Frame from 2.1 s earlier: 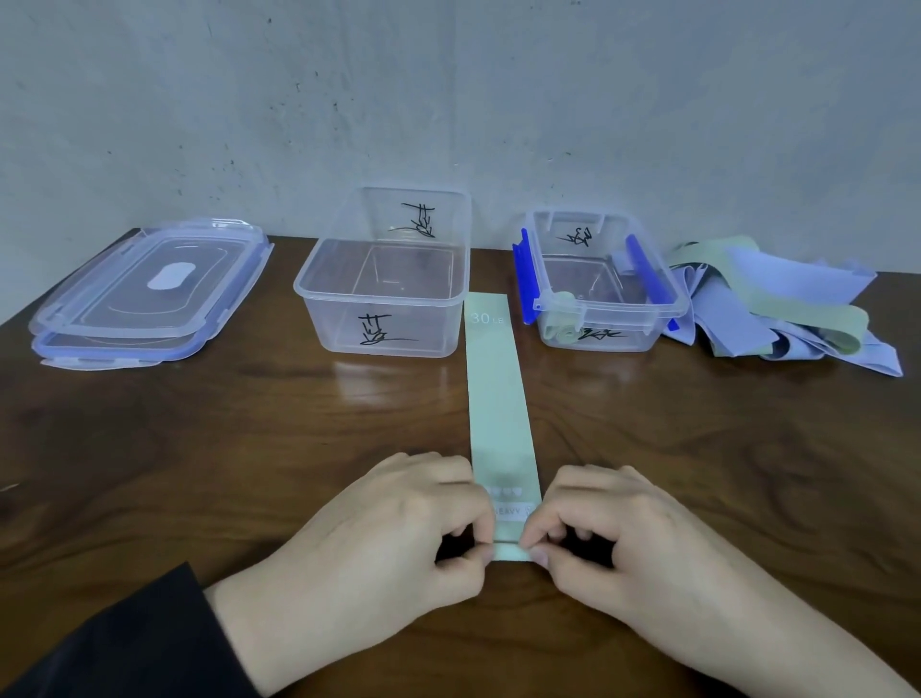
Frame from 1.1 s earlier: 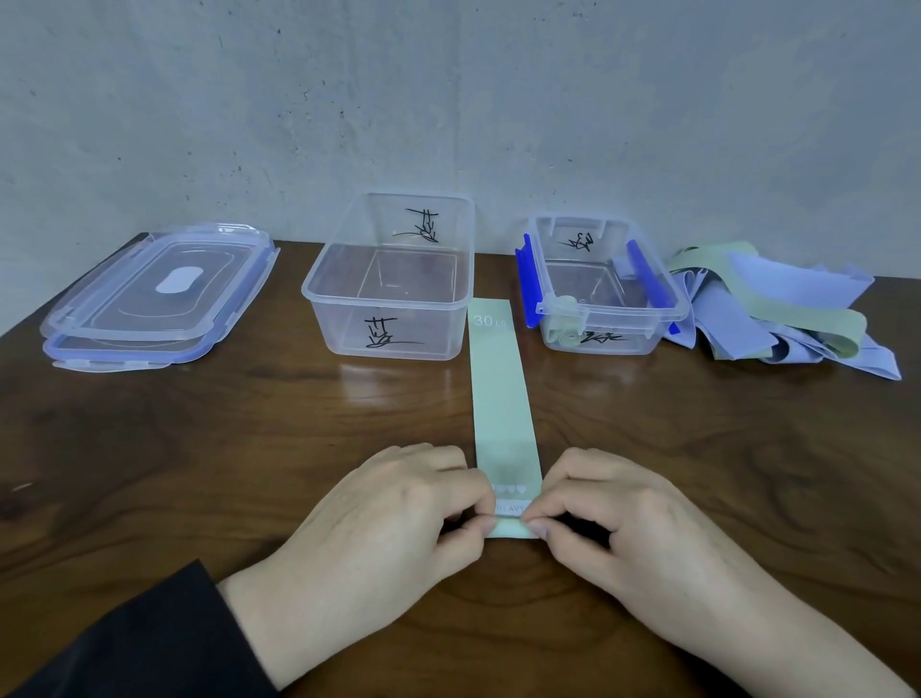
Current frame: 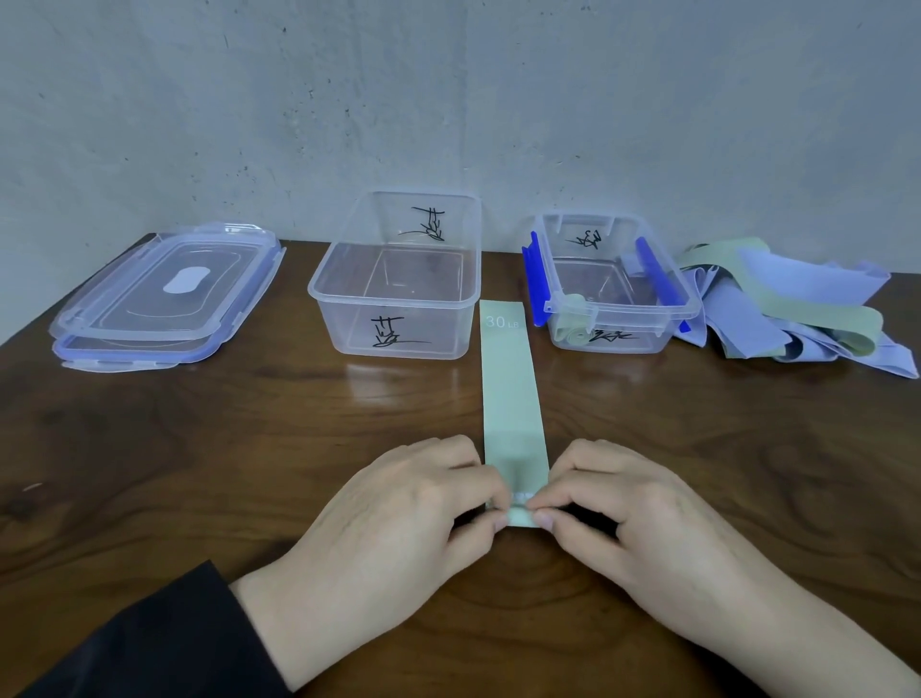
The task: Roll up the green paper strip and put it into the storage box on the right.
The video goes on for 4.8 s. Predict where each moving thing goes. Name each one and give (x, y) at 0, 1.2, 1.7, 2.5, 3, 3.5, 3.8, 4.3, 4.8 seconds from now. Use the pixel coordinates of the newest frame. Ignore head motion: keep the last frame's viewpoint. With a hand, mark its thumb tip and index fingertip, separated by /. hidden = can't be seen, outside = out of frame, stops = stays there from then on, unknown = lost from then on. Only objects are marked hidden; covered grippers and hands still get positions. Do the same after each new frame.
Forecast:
left hand: (512, 512)/(511, 517) (506, 489)/(512, 492) (504, 512)/(502, 492) (507, 507)/(509, 487) (509, 497)/(508, 477) (507, 491)/(511, 475) (503, 499)/(505, 477) stops
right hand: (541, 518)/(522, 520) (536, 506)/(528, 502) (534, 502)/(514, 489) (532, 501)/(518, 487) (533, 502)/(524, 491) (531, 504)/(528, 490) (531, 503)/(522, 487) (533, 502)/(519, 485) (532, 501)/(516, 476)

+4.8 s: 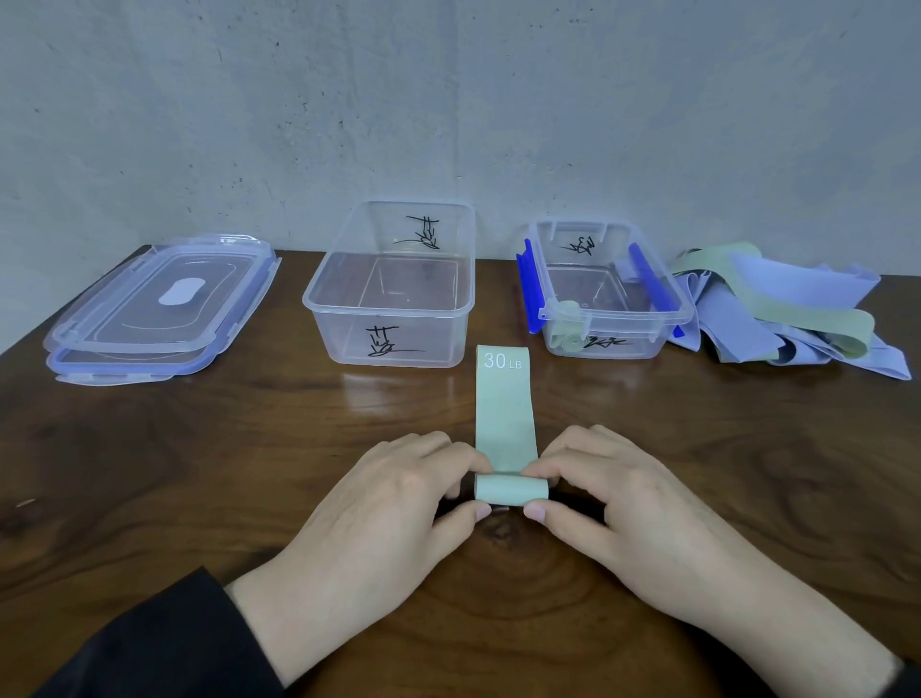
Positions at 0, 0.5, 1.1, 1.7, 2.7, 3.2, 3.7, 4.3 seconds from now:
green strip marked 30 LB: (507, 439) (504, 443) (505, 446) (507, 454) (508, 462) (508, 465) (509, 468) (510, 474)
left hand: (494, 508)/(502, 483) (494, 506)/(499, 485) (492, 506)/(499, 476) (497, 505)/(505, 476) (495, 506)/(502, 474) (496, 506)/(503, 470) (493, 503)/(502, 462) (496, 512)/(505, 462)

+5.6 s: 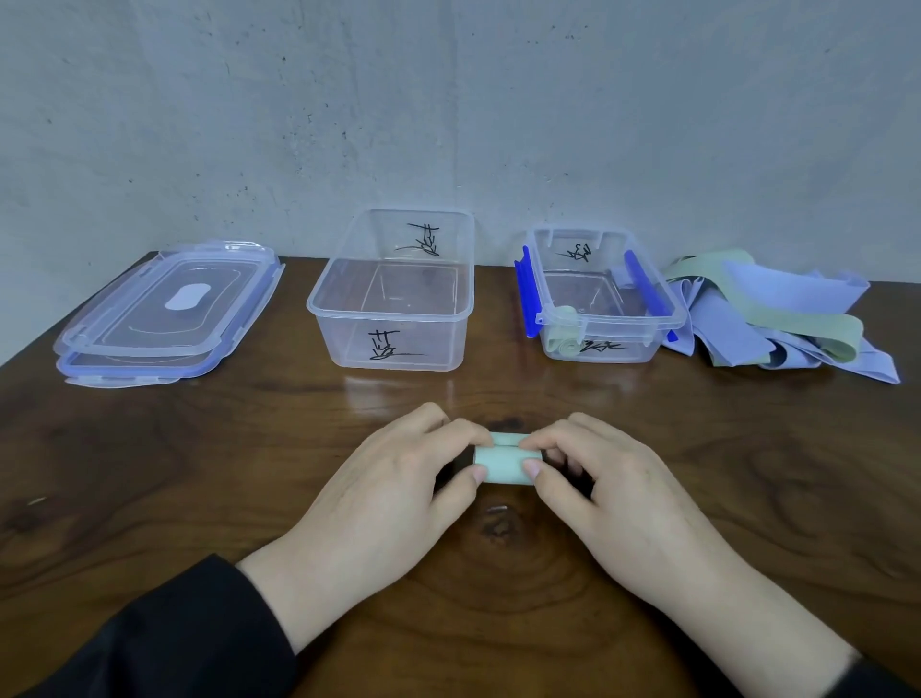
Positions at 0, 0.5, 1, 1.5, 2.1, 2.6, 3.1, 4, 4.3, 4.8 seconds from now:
green strip marked 30 LB: (507, 461) (503, 435) (514, 415) (534, 413) (632, 249) (563, 305) (560, 305) (555, 296) stops
left hand: (490, 470)/(503, 444) (500, 449)/(499, 416) (515, 420)/(525, 369) (524, 397)/(540, 355) (534, 281)/(529, 252) (544, 278)/(534, 260) (542, 280)/(541, 259) (628, 293)/(603, 340) (696, 378)/(647, 413) (736, 394)/(681, 418)
right hand: (530, 466)/(519, 457) (527, 431)/(513, 405) (518, 433)/(511, 391) (539, 416)/(530, 391) (636, 241)/(658, 274) (555, 280)/(578, 274) (543, 288)/(564, 297) (643, 294)/(670, 361) (814, 344)/(803, 371) (872, 373)/(851, 385)

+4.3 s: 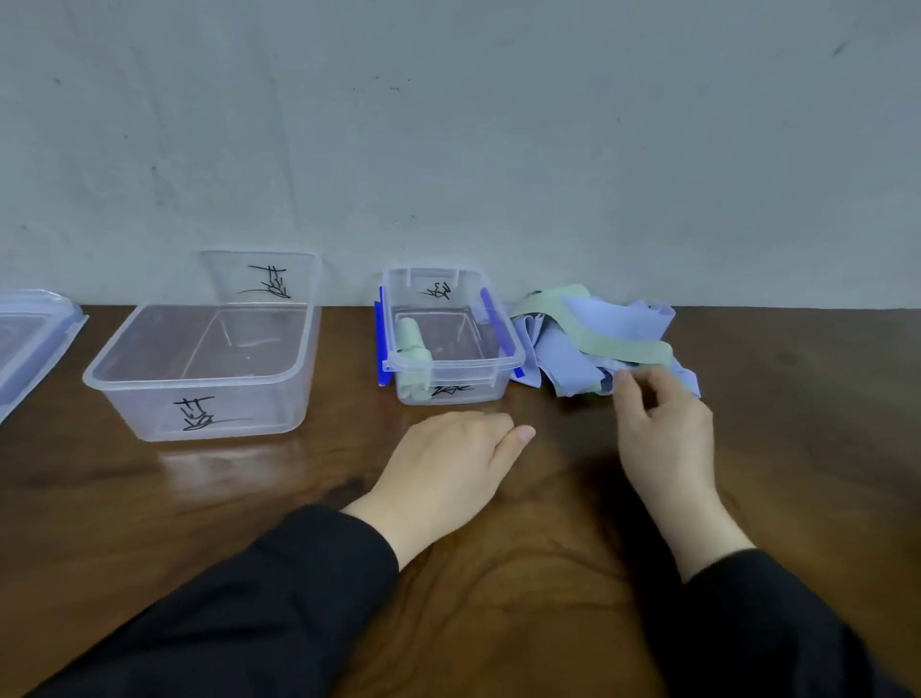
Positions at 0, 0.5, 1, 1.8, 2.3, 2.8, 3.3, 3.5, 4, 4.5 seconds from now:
green strip marked 30 LB: (591, 340) (592, 341) (622, 341) (586, 353) (624, 295) (471, 348) (347, 469) (360, 512) (354, 488) (330, 508)
left hand: (527, 420)/(488, 458) (566, 430)/(522, 458) (583, 429)/(574, 420) (603, 379)/(608, 317) (633, 261)/(660, 256) (439, 119)/(438, 135) (309, 299)/(334, 274) (290, 389)/(324, 343) (305, 501)/(326, 444) outside/(338, 666)
right hand: (626, 376)/(620, 401) (679, 393)/(665, 405) (711, 364)/(728, 339) (642, 394)/(619, 347) (584, 375)/(630, 313) (476, 403)/(468, 410) (342, 551)/(350, 509) (379, 539)/(391, 478) (348, 520)/(361, 446) (361, 679)/(368, 673)

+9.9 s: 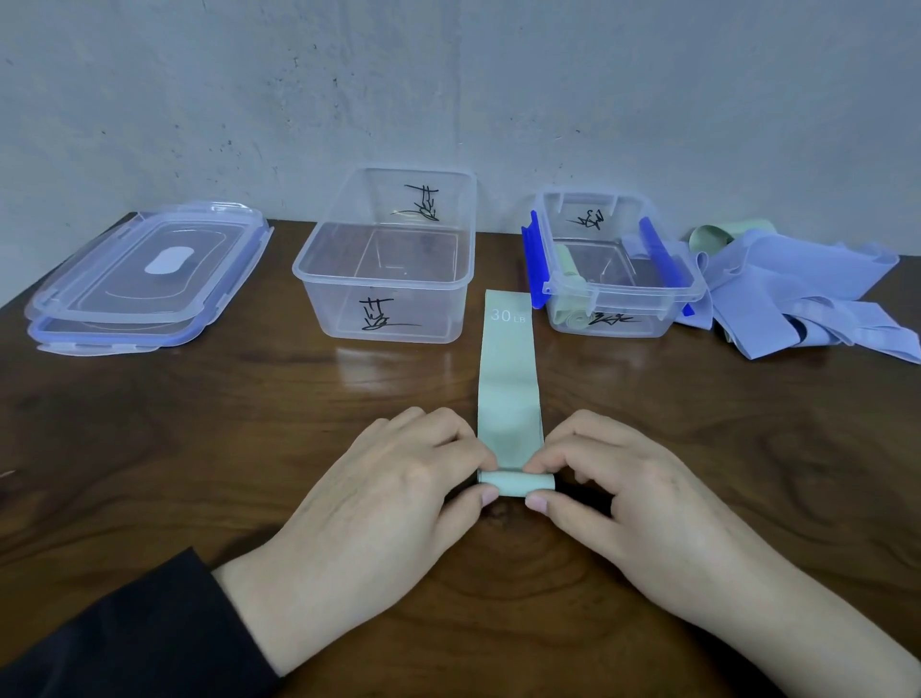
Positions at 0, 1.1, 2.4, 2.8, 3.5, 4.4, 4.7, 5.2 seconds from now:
green strip marked 30 LB: (509, 400) (513, 407) (515, 419) (513, 421) (511, 426) (516, 436) (515, 439) (514, 446)
left hand: (495, 482)/(498, 477) (497, 482)/(499, 469) (495, 492)/(497, 463) stops
right hand: (530, 502)/(523, 490) (532, 505)/(526, 487) (534, 496)/(517, 475) (532, 503)/(522, 483) (535, 497)/(520, 477) (533, 501)/(519, 476) (528, 507)/(519, 470) (528, 512)/(524, 476)

